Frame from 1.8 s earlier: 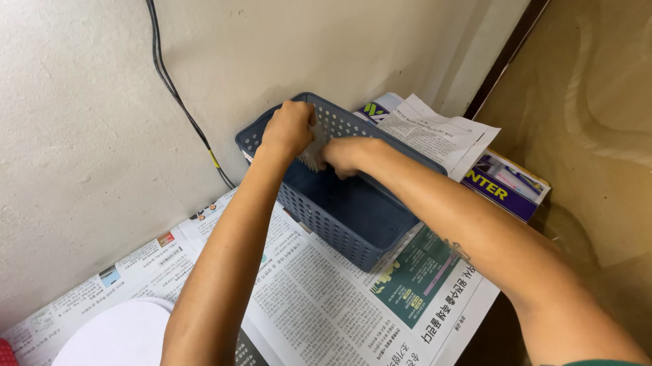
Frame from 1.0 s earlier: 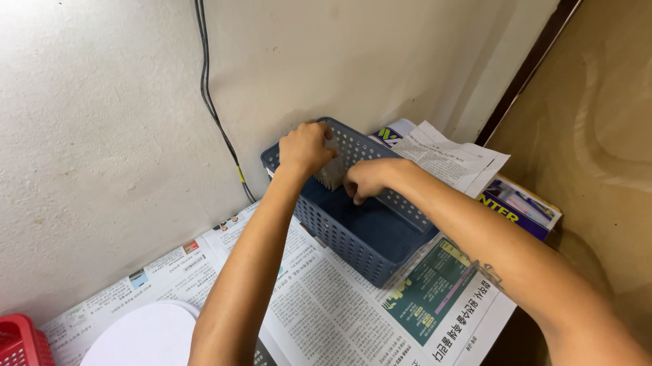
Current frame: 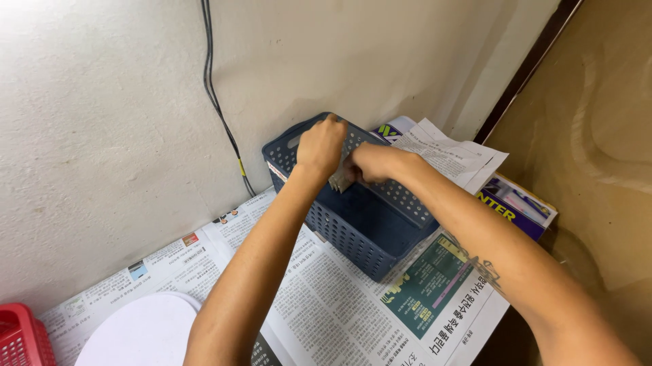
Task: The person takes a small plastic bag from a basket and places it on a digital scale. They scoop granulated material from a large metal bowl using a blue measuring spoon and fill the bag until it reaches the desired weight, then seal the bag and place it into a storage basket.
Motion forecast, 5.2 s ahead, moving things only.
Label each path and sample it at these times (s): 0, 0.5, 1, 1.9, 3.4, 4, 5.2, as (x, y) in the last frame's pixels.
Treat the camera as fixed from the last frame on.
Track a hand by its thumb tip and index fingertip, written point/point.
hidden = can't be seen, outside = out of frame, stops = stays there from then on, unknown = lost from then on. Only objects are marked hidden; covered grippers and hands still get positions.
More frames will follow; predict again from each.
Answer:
filled clear plastic packet: (343, 173) (324, 163) stops
left hand: (332, 143)/(339, 130) (340, 169)/(324, 179) outside outside outside outside outside
right hand: (365, 183)/(354, 182) (349, 168)/(350, 167) (149, 316)/(208, 317) outside outside outside outside

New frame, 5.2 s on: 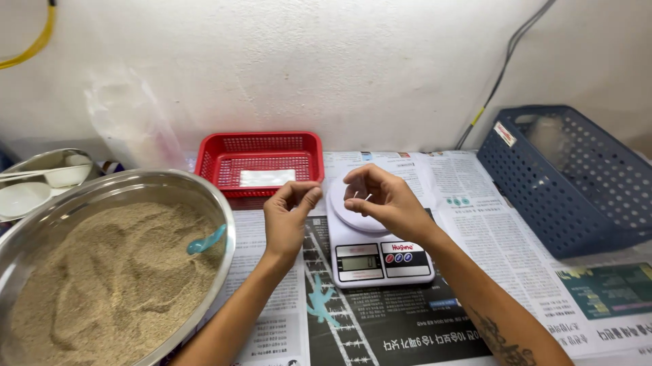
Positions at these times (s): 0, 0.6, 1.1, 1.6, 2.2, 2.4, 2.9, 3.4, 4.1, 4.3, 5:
small clear plastic bag: (340, 198) (358, 221) (355, 222) (351, 223) (352, 227) (355, 224) (352, 222) (353, 222) (354, 211) (353, 213) (356, 200)
left hand: (321, 189)/(318, 184) (354, 213)/(358, 218) (348, 209)/(355, 212) (349, 215)/(350, 215) (350, 217)/(344, 222) (353, 217)/(352, 209) (348, 214)/(350, 215) (352, 217)/(348, 221) (347, 215)/(344, 211) (351, 219)/(343, 218) (344, 215)/(341, 210)
right hand: (345, 205)/(344, 183) (360, 211)/(362, 218) (362, 210)/(364, 218) (352, 222)/(360, 201) (356, 218)/(367, 200) (360, 218)/(374, 203) (358, 219)/(364, 204) (354, 222)/(357, 222) (351, 226)/(356, 223) (353, 225)/(357, 227) (349, 227)/(357, 229)

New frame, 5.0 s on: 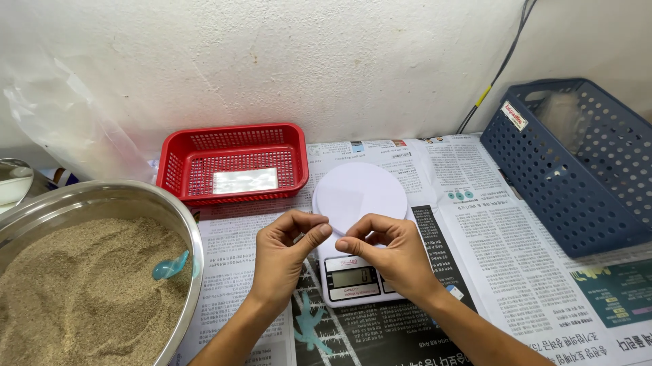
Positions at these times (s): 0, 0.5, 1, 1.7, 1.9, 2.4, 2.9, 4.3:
small clear plastic bag: (343, 210) (340, 213) (336, 205) (345, 216) (339, 217) (349, 207) (372, 205) (312, 250)
left hand: (329, 229)/(326, 223) (339, 236)/(341, 233) (326, 225)/(332, 219) (349, 247)/(349, 233) (327, 225)/(334, 221) (340, 233)/(336, 231) (353, 247)/(348, 251) (310, 257)/(301, 254)
right hand: (336, 244)/(346, 245) (351, 227)/(345, 233) (341, 243)/(346, 244) (349, 232)/(355, 236) (349, 234)/(347, 241) (354, 225)/(369, 227) (369, 211)/(365, 213) (309, 276)/(314, 260)

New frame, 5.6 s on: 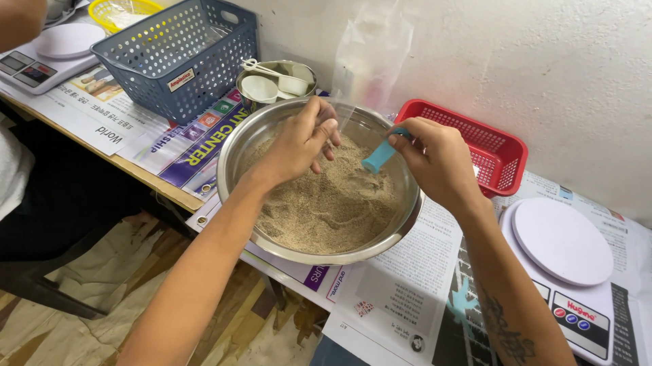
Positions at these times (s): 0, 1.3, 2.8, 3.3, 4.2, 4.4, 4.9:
small clear plastic bag: (338, 114) (344, 125) (351, 126) (349, 123) (351, 144) stops
blue measuring spoon: (382, 154) (376, 162) (374, 172) (387, 162) (406, 131) (402, 134) (405, 130)
left hand: (335, 117)/(334, 120) (342, 132)/(332, 134) (347, 132)/(336, 141) (345, 124)/(337, 139) (351, 142)/(340, 152) (353, 144)/(339, 154) (350, 136)/(340, 155)
right hand: (387, 140)/(389, 137) (399, 140)/(390, 142) (390, 154)/(383, 160) (419, 141)/(413, 145) (448, 120)/(440, 122) (442, 120)/(435, 123) (448, 119)/(440, 122)

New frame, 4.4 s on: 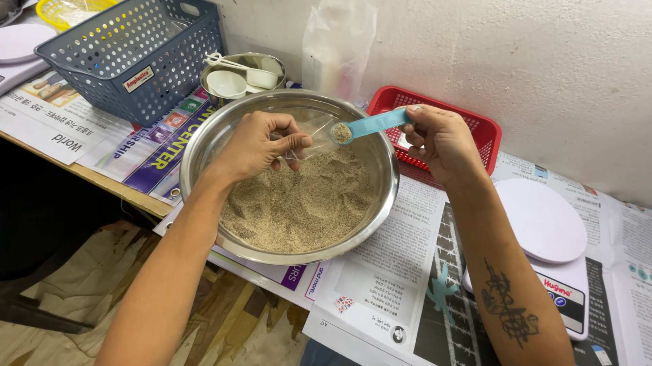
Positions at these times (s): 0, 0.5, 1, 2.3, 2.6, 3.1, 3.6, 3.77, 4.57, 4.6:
small clear plastic bag: (314, 141) (312, 139) (304, 141) (310, 141) (310, 140) (311, 149) (306, 151) stops
blue measuring spoon: (372, 124) (375, 119) (375, 117) (377, 117) (376, 118) (379, 119) (379, 118) (378, 118) (360, 129) (359, 130)
left hand: (315, 139)/(303, 150) (312, 130)/(304, 151) (311, 131)/(303, 140) (301, 121)/(304, 138) (309, 120)/(302, 132) (312, 135)/(308, 147) (293, 133)/(292, 150) stops
right hand: (408, 107)/(401, 110) (414, 105)/(406, 109) (416, 105)/(408, 108) (416, 103)/(404, 104) (414, 104)/(403, 104) (417, 106)/(408, 108) (419, 104)/(408, 106) (418, 103)/(407, 104) (396, 113)/(385, 114) (394, 114)/(383, 116)

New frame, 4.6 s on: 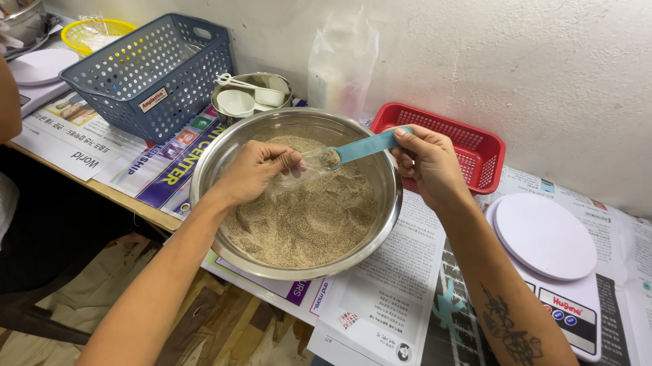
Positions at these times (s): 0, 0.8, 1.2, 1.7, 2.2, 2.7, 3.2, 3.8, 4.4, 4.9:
small clear plastic bag: (308, 168) (298, 165) (295, 156) (296, 140) (295, 142) (304, 154) (311, 164) (306, 178) (306, 165) (288, 140)
blue measuring spoon: (363, 147) (337, 145) (367, 124) (343, 170) (341, 185) (379, 153) (376, 144) (345, 155) (369, 132) (359, 173)
left hand: (300, 153)/(303, 168) (310, 187)/(316, 151) (294, 171)/(308, 144) (286, 153)/(287, 130) (282, 149)/(285, 142) (278, 148)/(294, 148) (286, 152)/(303, 154) (299, 174)/(311, 164) (292, 165)/(303, 153) (275, 137)/(282, 124)
right hand: (397, 132)/(386, 133) (360, 139)/(348, 134) (410, 113)/(397, 112) (354, 160)/(351, 157) (360, 167)/(352, 170) (413, 135)/(404, 134) (414, 127)/(403, 127) (369, 146)/(361, 135) (413, 124)/(400, 119) (384, 164)/(380, 153)

